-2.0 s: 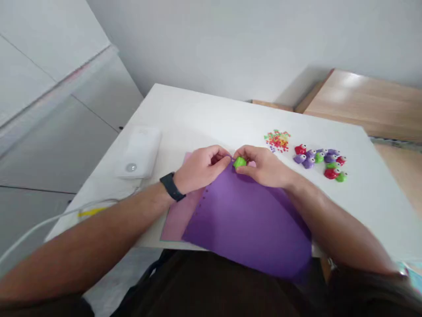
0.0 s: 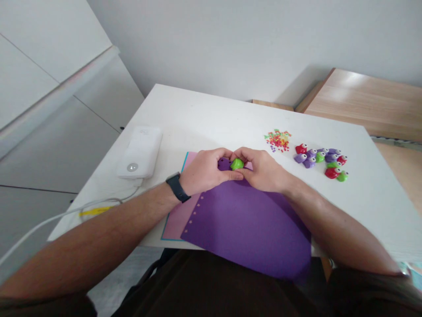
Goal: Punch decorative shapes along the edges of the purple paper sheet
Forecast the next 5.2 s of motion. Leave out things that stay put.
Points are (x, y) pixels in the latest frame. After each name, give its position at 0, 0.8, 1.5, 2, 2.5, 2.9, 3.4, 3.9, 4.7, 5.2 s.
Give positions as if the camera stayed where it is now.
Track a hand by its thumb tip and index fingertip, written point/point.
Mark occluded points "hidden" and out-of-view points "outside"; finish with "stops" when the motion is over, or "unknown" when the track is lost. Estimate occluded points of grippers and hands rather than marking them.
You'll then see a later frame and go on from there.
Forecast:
left hand: (243, 175)/(236, 159) (241, 171)/(235, 158) (229, 160)/(230, 158) (227, 158)/(229, 157) (230, 160)/(229, 157) (231, 163)/(230, 160) (230, 166)/(231, 158) (227, 162)/(229, 155) (229, 160)/(227, 157) (232, 161)/(229, 158)

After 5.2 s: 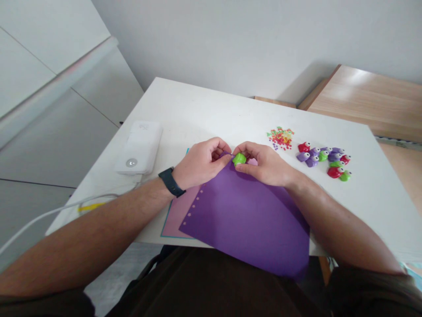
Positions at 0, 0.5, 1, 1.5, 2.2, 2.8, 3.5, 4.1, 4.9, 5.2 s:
green frog-shaped craft punch: (239, 159) (238, 159) (238, 160) (239, 160) (238, 160) (240, 156) (265, 139) (288, 146) (293, 142) (293, 142)
left hand: (233, 158)/(230, 155) (233, 157)/(232, 155) (233, 158)/(232, 157) (243, 168)/(233, 153) (243, 170)/(237, 158) (232, 167)/(233, 155) (230, 164)/(232, 157) stops
right hand: (238, 167)/(234, 158) (238, 168)/(233, 158) (237, 168)/(233, 159) (240, 167)/(233, 159) (241, 167)/(234, 160) (239, 164)/(234, 155) (263, 144)/(263, 137) (291, 147)/(286, 141) (301, 134)/(282, 143) (300, 133)/(280, 149)

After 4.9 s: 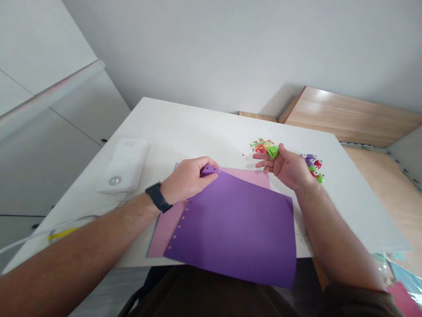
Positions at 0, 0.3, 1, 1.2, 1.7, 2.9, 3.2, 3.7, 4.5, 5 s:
purple paper sheet: (233, 226) (233, 226) (233, 226) (233, 226) (233, 226) (234, 227) (233, 227) (233, 227) (232, 223) (231, 218)
green frog-shaped craft punch: (272, 152) (272, 152) (271, 151) (258, 161) (263, 154) (267, 155) (270, 154) (265, 159) (275, 149) (283, 144)
right hand: (278, 145)/(263, 154) (278, 144)/(262, 159) (278, 145)/(267, 152) (256, 159)/(257, 158) (267, 150)/(262, 155) (273, 146)/(263, 155) (275, 145)/(265, 154) (268, 149)/(263, 160) (281, 141)/(276, 149) (283, 141)/(286, 142)

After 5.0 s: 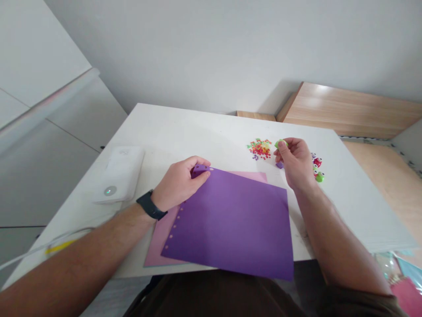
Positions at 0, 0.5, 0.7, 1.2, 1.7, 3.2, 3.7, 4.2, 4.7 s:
green frog-shaped craft punch: (280, 144) (278, 147) (278, 148) (277, 148) (273, 149) (254, 161) (246, 166) (232, 169) (223, 169)
right hand: (279, 142)/(283, 143) (274, 147)/(281, 142) (273, 147)/(281, 143) (273, 148)/(280, 143) (268, 151)/(275, 145) (251, 168)/(254, 155) (245, 174)/(247, 161) (234, 177)/(231, 165) (226, 176)/(220, 165)

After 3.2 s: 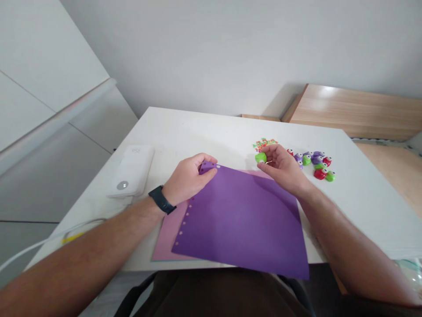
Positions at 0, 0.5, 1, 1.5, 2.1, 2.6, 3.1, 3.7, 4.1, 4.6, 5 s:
green frog-shaped craft punch: (261, 158) (253, 163) (239, 166) (230, 166) stops
right hand: (258, 165)/(261, 153) (252, 171)/(253, 159) (241, 173)/(238, 162) (233, 172)/(227, 162) stops

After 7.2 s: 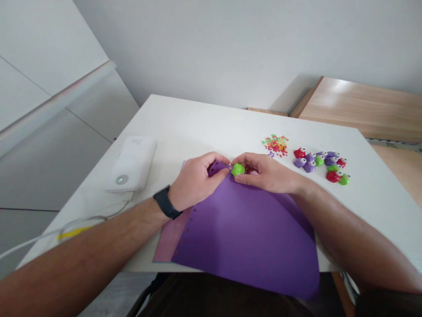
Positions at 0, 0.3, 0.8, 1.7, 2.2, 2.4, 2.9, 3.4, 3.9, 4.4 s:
left hand: (229, 169)/(230, 164) (228, 170)/(230, 165) (229, 169)/(230, 164) (231, 171)/(231, 166) (242, 184)/(234, 162) (242, 185)/(236, 166) (242, 185)/(235, 168) (244, 184)/(238, 166) (229, 168)/(231, 169) (228, 166)/(229, 167)
right hand: (237, 178)/(231, 169) (237, 180)/(231, 172) (237, 180)/(232, 172) (237, 181)/(232, 173) (240, 180)/(233, 177) (239, 180)/(234, 178) (239, 180)/(235, 179) (240, 180)/(234, 176) (238, 178)/(233, 171) (241, 178)/(237, 172)

